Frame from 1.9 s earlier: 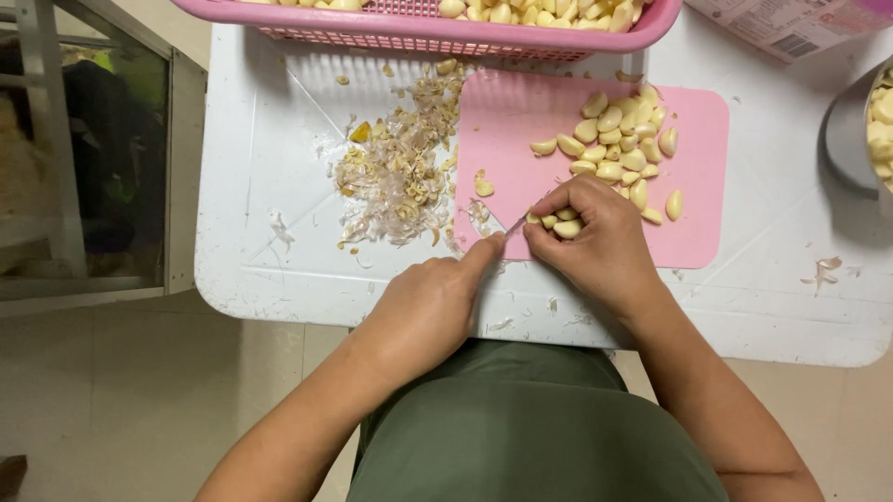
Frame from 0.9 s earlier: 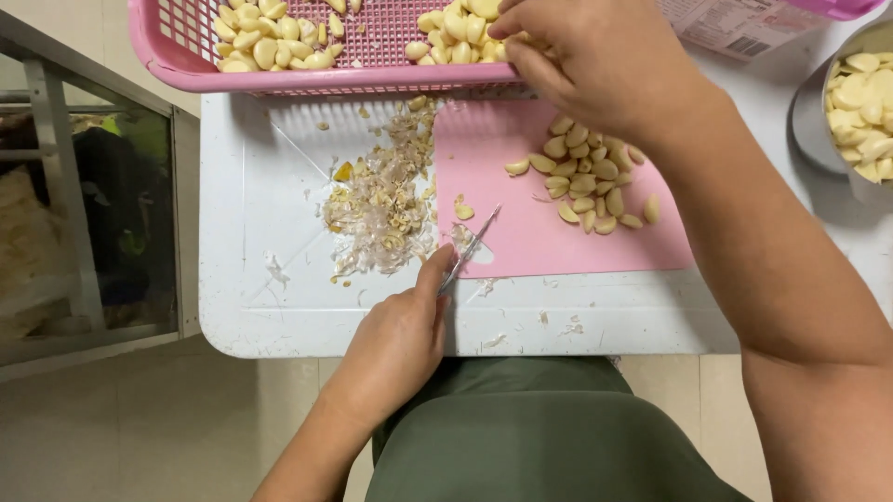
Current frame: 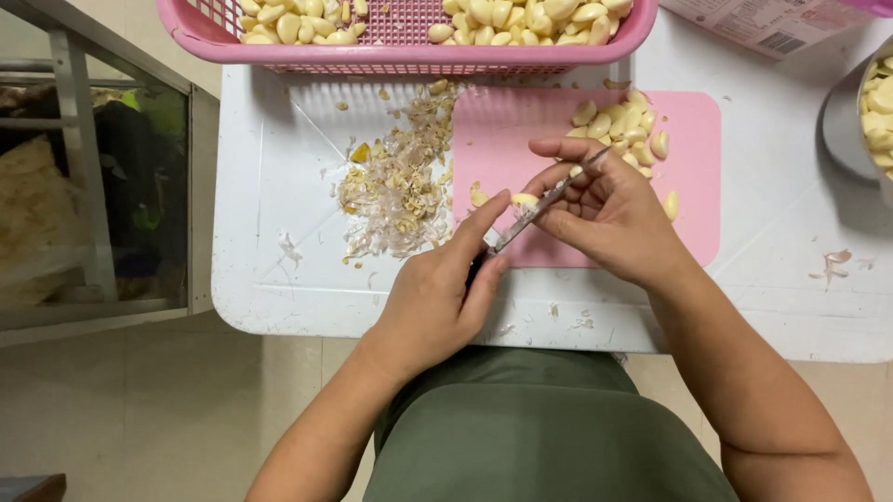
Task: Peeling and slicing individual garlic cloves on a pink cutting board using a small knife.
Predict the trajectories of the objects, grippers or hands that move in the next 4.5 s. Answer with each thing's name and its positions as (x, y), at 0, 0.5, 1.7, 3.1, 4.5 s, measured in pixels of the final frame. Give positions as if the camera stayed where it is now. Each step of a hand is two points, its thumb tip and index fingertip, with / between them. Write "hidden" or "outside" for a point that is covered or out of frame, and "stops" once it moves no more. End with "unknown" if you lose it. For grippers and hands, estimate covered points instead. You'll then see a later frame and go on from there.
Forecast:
small knife with dark green handle: (502, 241) (454, 220) (460, 229) (523, 249) (505, 247)
small garlic clove: (526, 201) (552, 189) hidden hidden (577, 219)
curved garlic clove: (538, 154) (538, 154) (554, 167) (539, 206) (543, 220)
left hand: (500, 261)/(505, 197) (456, 237)/(467, 185) (456, 254)/(454, 200) (521, 264)/(525, 201) (498, 254)/(520, 215)
right hand: (539, 221)/(543, 144) (569, 197)/(544, 163) (560, 186)/(567, 171) (536, 224)/(544, 186) (535, 241)/(547, 204)

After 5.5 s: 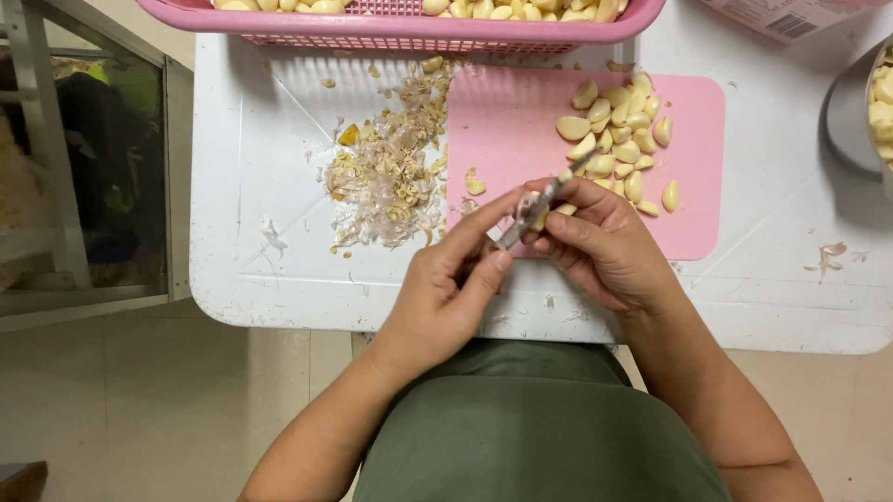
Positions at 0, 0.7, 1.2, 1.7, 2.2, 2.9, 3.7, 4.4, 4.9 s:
small knife with dark green handle: (508, 237) (510, 235) (508, 243) (501, 235) (482, 230) (515, 251) (522, 254) (515, 247) (506, 252)
small garlic clove: (564, 212) (573, 212) (565, 212) (571, 209) (577, 206) (580, 214) (583, 213) (586, 212) (580, 215)
left hand: (502, 255)/(515, 192) (511, 240)/(534, 188) (502, 257)/(517, 195) (492, 246)/(516, 194) (478, 247)/(494, 191) (506, 266)/(536, 218) (510, 269)/(542, 216) (505, 258)/(532, 212) (500, 266)/(520, 215)
right hand: (549, 218)/(532, 189) (544, 225)/(542, 194) (549, 219)/(537, 194) (554, 218)/(534, 194) (548, 224)/(546, 187) (532, 236)/(540, 196) (536, 234)/(545, 190) (550, 228)/(555, 185) (555, 232)/(550, 185)

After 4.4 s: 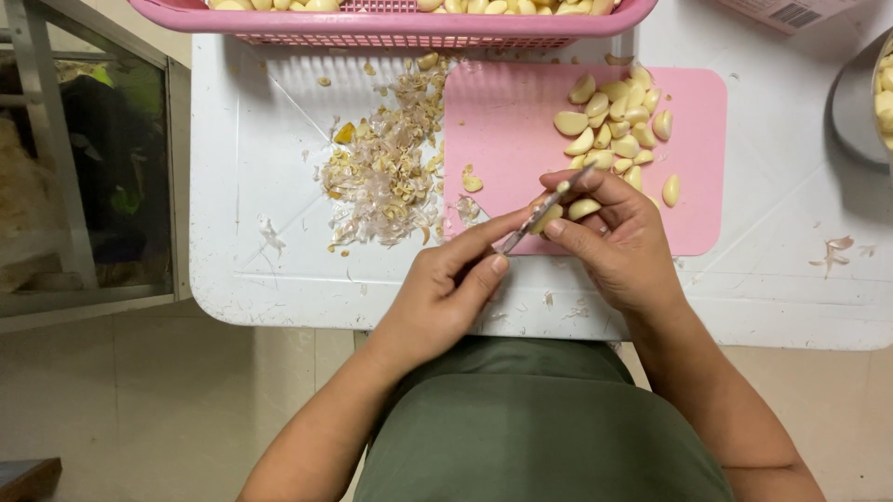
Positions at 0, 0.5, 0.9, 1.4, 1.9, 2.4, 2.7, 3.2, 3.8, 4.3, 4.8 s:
small knife with dark green handle: (509, 244) (501, 249) (514, 257) (514, 256) (505, 255) (475, 230) (516, 251) (527, 251) (500, 231) (519, 256) (503, 238)
left hand: (500, 255)/(527, 209) (495, 264)/(515, 212) (505, 271)/(527, 218) (504, 269)/(534, 228) (493, 270)/(526, 230) (467, 246)/(491, 197) (505, 267)/(524, 206) (524, 268)/(544, 208) (497, 249)/(517, 195) (513, 272)/(535, 212) (503, 254)/(524, 201)
right hand: (547, 225)/(552, 181) (552, 228)/(547, 181) (561, 224)/(552, 186) (564, 238)/(541, 196) (563, 244)/(541, 205) (578, 229)/(548, 201) (577, 218)/(543, 192) (564, 232)/(556, 201) (566, 236)/(548, 207) (552, 241)/(550, 202) (552, 236)/(546, 194)

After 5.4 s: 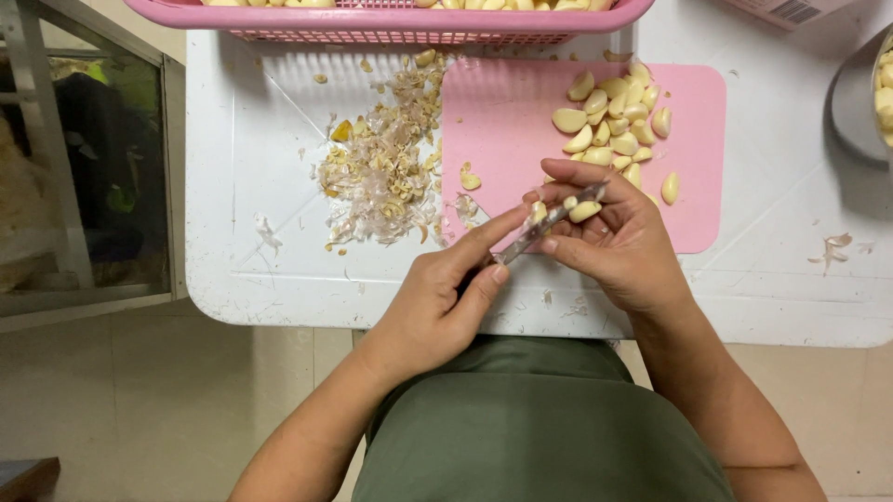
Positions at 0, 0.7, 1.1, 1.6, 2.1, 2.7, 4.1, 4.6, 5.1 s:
small knife with dark green handle: (508, 254) (465, 207) (462, 209) (463, 212) (492, 236) (503, 242) (474, 256) (513, 232) (562, 256)
small garlic clove: (585, 211) (594, 201) (603, 182) (615, 157) (577, 227) (575, 227) (612, 233) (591, 246) (589, 259)
curved garlic clove: (537, 213) (581, 203) hidden hidden hidden hidden hidden hidden hidden
large plump garlic clove: (568, 120) (568, 120) (566, 118) (576, 162) (539, 213) (540, 211) (611, 202) (579, 214) (571, 218)
left hand: (504, 269)/(524, 212) (453, 224)/(473, 176) (454, 227)/(466, 194) (449, 229)/(468, 187) (473, 274)/(501, 221) (479, 282)/(508, 238) (456, 278)/(475, 226) (494, 258)/(522, 210) (543, 275)/(567, 219)
right hand: (540, 246)/(546, 169) (590, 222)/(571, 171) (573, 122)/(560, 103) (579, 170)/(582, 143) (535, 218)/(544, 202) (538, 217)/(542, 202) (613, 209)/(575, 182) (591, 218)/(556, 187) (582, 225)/(552, 195)

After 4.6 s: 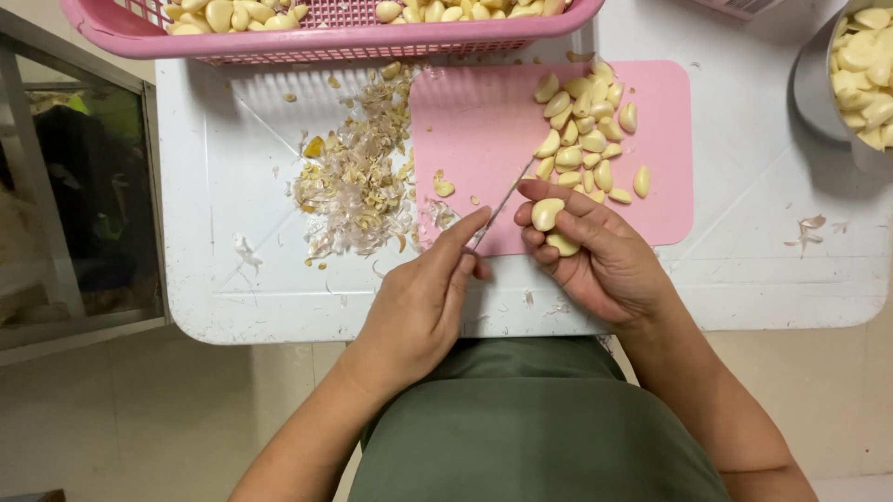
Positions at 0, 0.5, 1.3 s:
small knife with dark green handle: (480, 236) (526, 256) (531, 253)
left hand: (462, 262)/(487, 213) (509, 276)/(528, 220) (503, 278)/(530, 241)
right hand: (559, 216)/(525, 188) (551, 224)/(522, 196) (544, 224)/(514, 205)

